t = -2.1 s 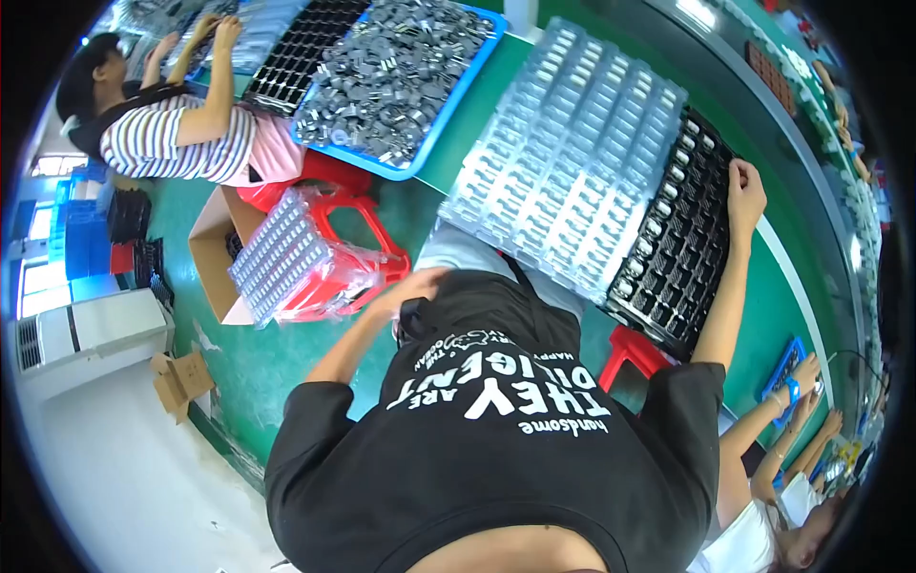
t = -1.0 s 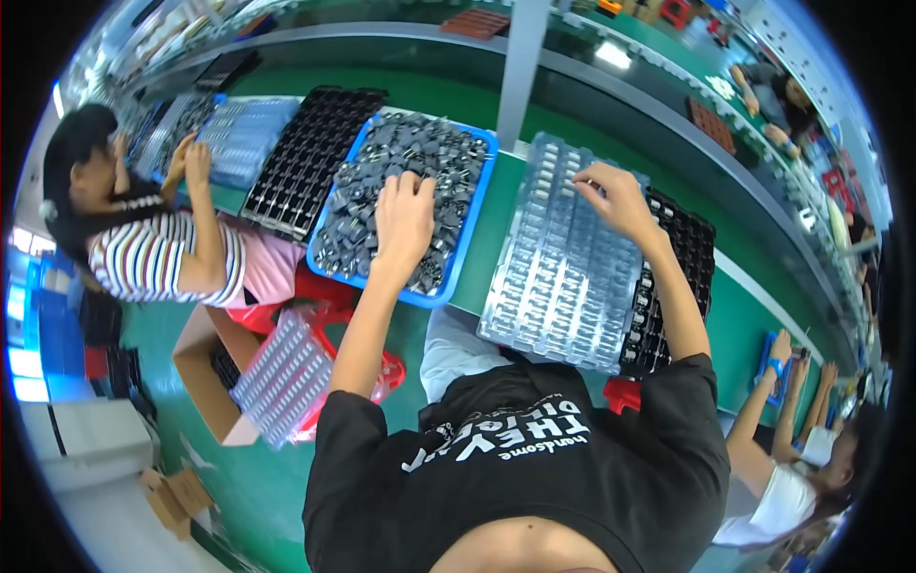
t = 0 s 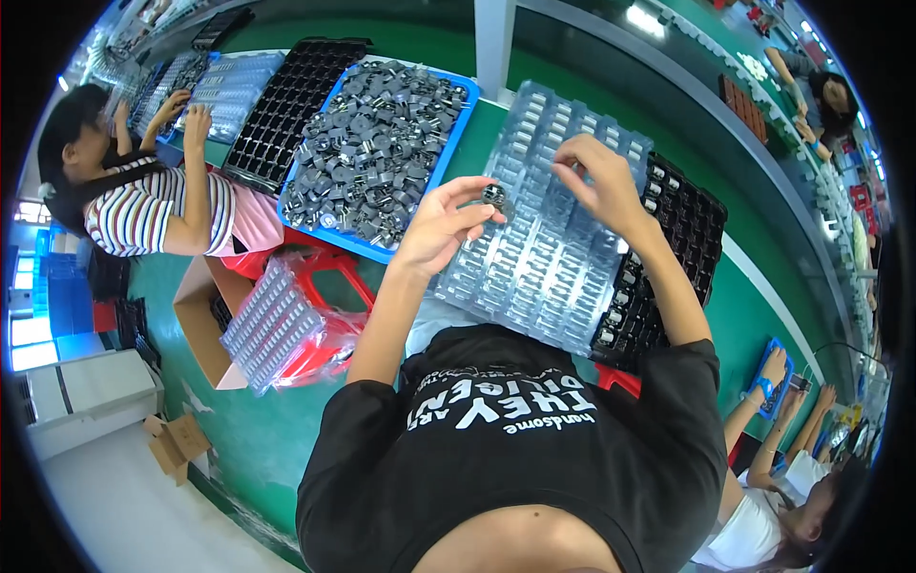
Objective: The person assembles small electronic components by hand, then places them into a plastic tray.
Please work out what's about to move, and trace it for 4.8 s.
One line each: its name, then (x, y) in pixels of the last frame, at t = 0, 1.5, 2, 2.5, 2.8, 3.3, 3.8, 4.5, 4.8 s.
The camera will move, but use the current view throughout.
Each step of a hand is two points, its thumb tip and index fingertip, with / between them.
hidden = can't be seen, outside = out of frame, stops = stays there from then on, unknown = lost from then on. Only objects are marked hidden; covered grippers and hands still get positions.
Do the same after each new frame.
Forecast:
gray round plastic housing: (494, 196) (555, 249) (615, 213) hidden hidden hidden hidden hidden hidden
gray round plastic housing: hidden (522, 245) (509, 236) (497, 229) (472, 222) (476, 230) (477, 235) (494, 252) (497, 257)
small silver metal insert: hidden (556, 253) (611, 214) hidden hidden hidden hidden hidden hidden
small silver metal insert: hidden hidden hidden hidden hidden hidden (493, 225) (504, 254) (507, 259)
left hand: (489, 211)/(493, 182) (542, 256)/(548, 226) (534, 237)/(544, 231) (485, 222)/(499, 213) (460, 222)/(470, 207) (462, 234)/(481, 206) (466, 230)/(470, 218) (480, 254)/(489, 228) (484, 260)/(493, 235)
right hand: (560, 169)/(562, 161) (559, 266)/(561, 239) (618, 215)/(618, 214) (674, 201)/(676, 197) (611, 176)/(609, 166) (527, 146)/(521, 137) (505, 227)/(497, 214) (514, 270)/(500, 247) (516, 271)/(504, 250)

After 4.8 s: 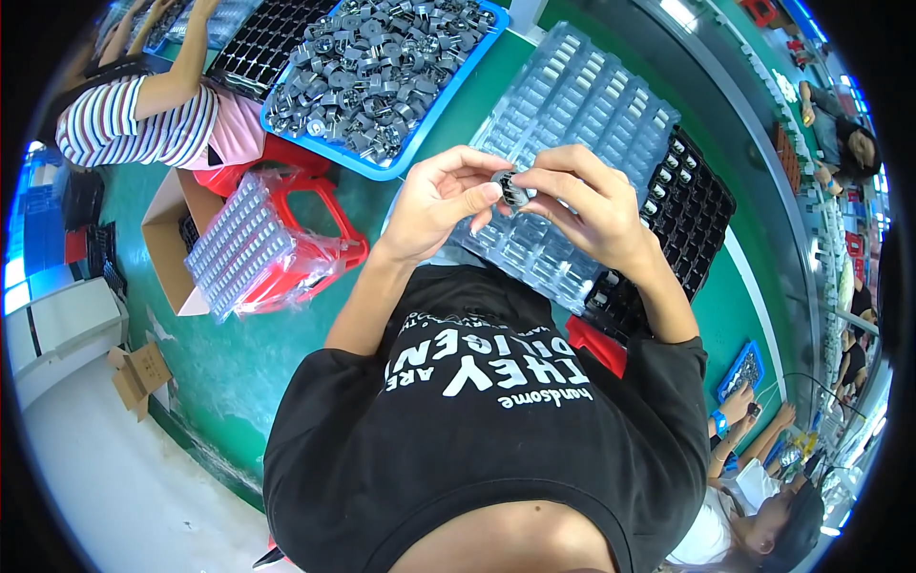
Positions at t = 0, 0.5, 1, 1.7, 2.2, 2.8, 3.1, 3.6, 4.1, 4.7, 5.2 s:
gray round plastic housing: (508, 188) (539, 181) hidden hidden hidden hidden hidden hidden hidden hidden hidden
gray round plastic housing: hidden hidden hidden hidden hidden (448, 81) (487, 106) (520, 113) (507, 130) (505, 143) (501, 149)
gray round plastic housing: hidden hidden hidden hidden hidden hidden hidden (488, 120) (473, 130) (466, 137) (467, 142)
gray round plastic housing: hidden hidden hidden hidden hidden (434, 134) (467, 140) (482, 153) (472, 154) (460, 157) (460, 160)
small silver metal insert: hidden hidden hidden hidden hidden hidden (509, 109) (546, 114) (547, 128) (524, 153) (517, 160)
left hand: (493, 188)/(505, 165) (521, 205)/(514, 171) (387, 142)/(379, 113) (394, 136)/(389, 117) (383, 99)/(378, 101) (437, 78)/(454, 87) (479, 89)/(489, 98) (504, 119)/(513, 106) (498, 150)/(501, 114) (502, 176)/(494, 126) (507, 186)/(496, 136)
right hand: (527, 206)/(522, 179) (551, 192)/(554, 178) (686, 194)/(689, 195) (593, 87)/(589, 77) (590, 85)/(587, 78) (584, 82)/(582, 66) (518, 110)/(512, 89) (559, 114)/(554, 101) (552, 144)/(544, 107) (536, 170)/(527, 139) (533, 173)/(519, 145)

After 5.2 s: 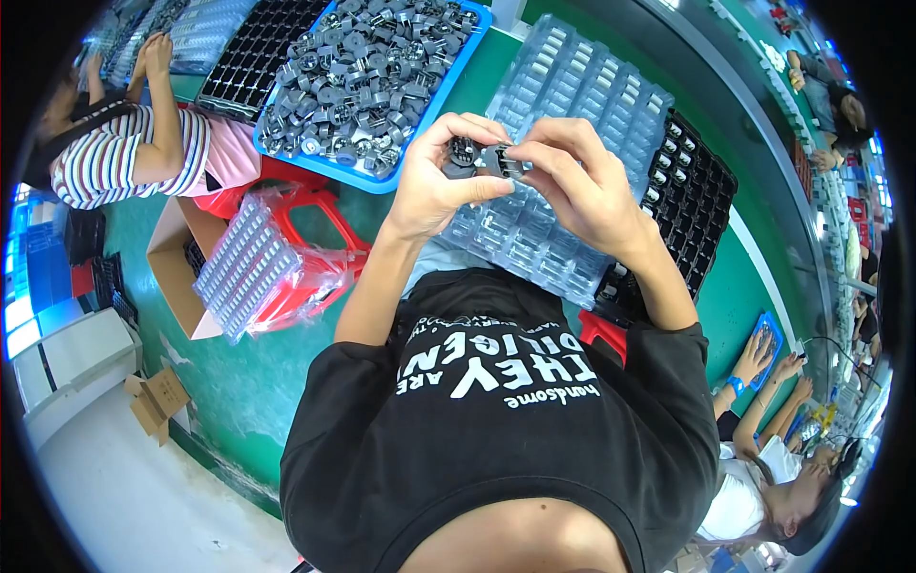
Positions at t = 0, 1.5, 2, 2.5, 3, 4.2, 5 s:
gray round plastic housing: (497, 160) hidden hidden hidden (686, 184) stops
gray round plastic housing: (462, 150) (479, 151) (486, 159) (495, 155) (508, 167) (669, 193) hidden
gray round plastic housing: (457, 169) hidden (461, 168) (462, 165) (479, 187) (466, 152) (469, 166)
small silver metal insert: hidden hidden hidden hidden (532, 175) (671, 193) hidden
left hand: (507, 191)/(491, 141) (493, 162)/(501, 141) (494, 178)/(496, 145) (503, 177)/(509, 143) (514, 183)/(491, 152) (479, 173)/(480, 141) (480, 182)/(488, 139)
right hand: (531, 174)/(515, 149) (677, 195)/(679, 189) (629, 104)/(625, 98) (625, 102)/(628, 96) (537, 191)/(535, 164) (673, 202)/(676, 197) (635, 101)/(633, 92)

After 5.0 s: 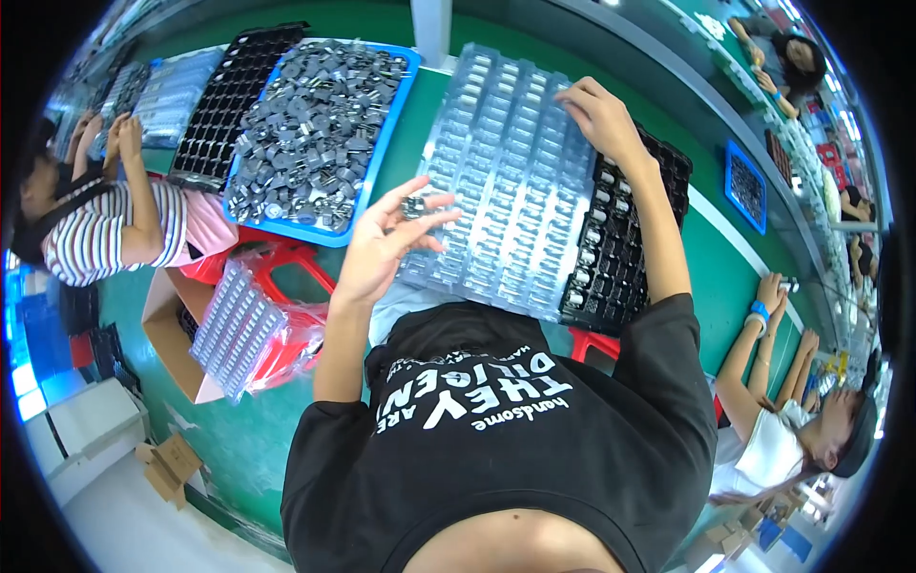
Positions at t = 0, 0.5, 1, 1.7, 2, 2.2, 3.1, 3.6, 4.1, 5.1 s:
gray round plastic housing: (414, 206) (423, 212) (449, 213) (460, 219) (458, 219) (461, 222) (481, 224) (626, 222) hidden hidden
gray round plastic housing: hidden hidden hidden hidden hidden hidden hidden (412, 201) (433, 211) (450, 233)
small silver metal insert: hidden hidden (469, 204) (467, 219) (483, 211) (478, 219) (484, 219) hidden hidden hidden
left hand: (425, 220)/(429, 178) (441, 228)/(438, 198) (466, 229)/(457, 197) (474, 236)/(470, 204) (476, 237)/(469, 205) (472, 240)/(466, 206) (495, 244)/(483, 213) (410, 212)/(417, 181) (426, 224)/(433, 193) (437, 240)/(452, 213)
right hand: (569, 108)/(565, 99) (569, 98)/(568, 89) (484, 216)/(467, 192) (477, 229)/(467, 202) (486, 224)/(485, 201) (483, 230)/(476, 206) (505, 225)/(504, 216) (629, 227)/(631, 225) (598, 121)/(596, 114) (491, 220)/(473, 189)

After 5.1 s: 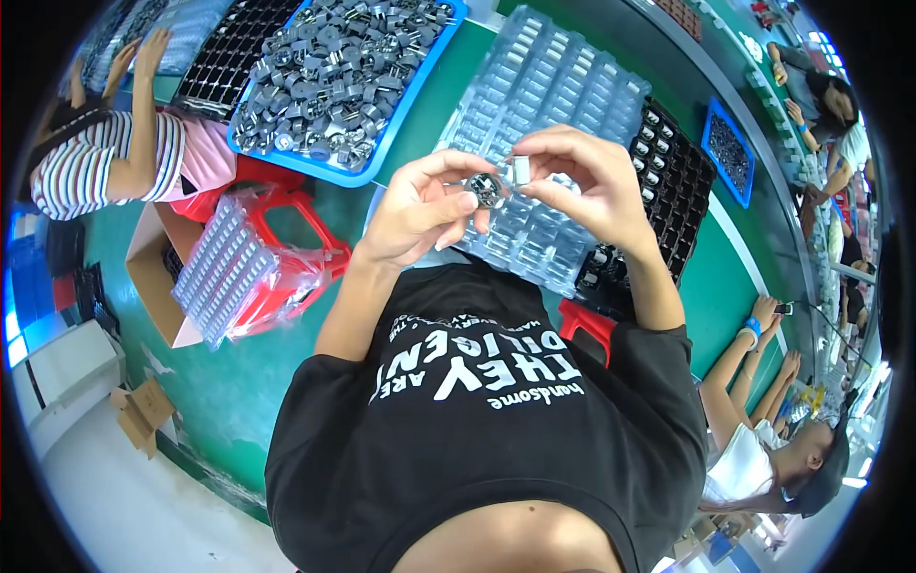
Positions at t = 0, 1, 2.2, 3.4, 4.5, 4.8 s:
gray round plastic housing: (484, 189) (488, 213) (496, 196) hidden hidden hidden
small silver metal insert: (520, 169) (503, 215) (497, 193) hidden hidden hidden
left hand: (471, 195)/(487, 169) (479, 216)/(485, 193) (497, 217)/(489, 183) (384, 115)/(367, 94) (342, 71)/(340, 71) (345, 60)/(352, 69)
right hand: (531, 183)/(519, 147) (512, 225)/(494, 195) (513, 220)/(509, 193) (626, 157)/(630, 154) (588, 69)/(584, 59) (586, 67)/(586, 57)

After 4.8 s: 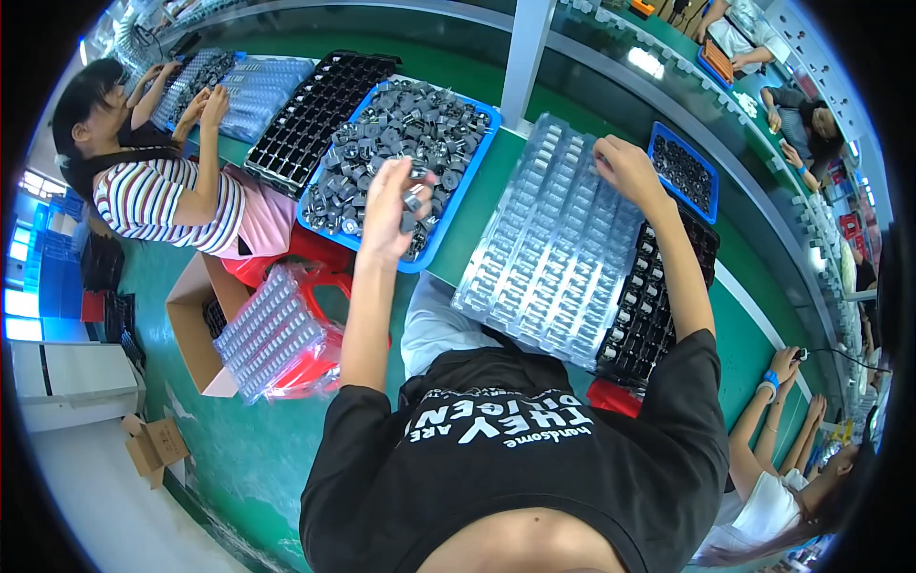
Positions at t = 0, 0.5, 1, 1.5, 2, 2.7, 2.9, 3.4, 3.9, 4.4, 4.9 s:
gray round plastic housing: (418, 169) (524, 204) (525, 220) (526, 225) (534, 225) hidden hidden hidden hidden hidden hidden
gray round plastic housing: (411, 201) hidden hidden hidden hidden (491, 316) (502, 325) (508, 298) (504, 268) (520, 261) (512, 256)
gray round plastic housing: (406, 222) (491, 252) (489, 262) (490, 269) (503, 277) (470, 333) (486, 342) (494, 315) (493, 288) (495, 284) hidden
left hand: (405, 160)/(410, 169) (511, 195)/(523, 191) (509, 216)/(515, 199) (516, 226)/(515, 208) (530, 238)/(522, 229) (479, 293)/(513, 311) (495, 296)/(531, 320) (496, 269)/(529, 302) (488, 243)/(536, 265) (507, 255)/(532, 248) (494, 259)/(519, 239)
right hand: (597, 162)/(597, 154) (541, 241)/(540, 215) (537, 238)/(542, 216) (538, 242)/(540, 221) (550, 237)/(550, 230) (648, 334)/(649, 330) (650, 341)/(650, 336) (626, 215)/(624, 208) (593, 175)/(589, 163) (592, 165)/(595, 159) (574, 214)/(568, 192)

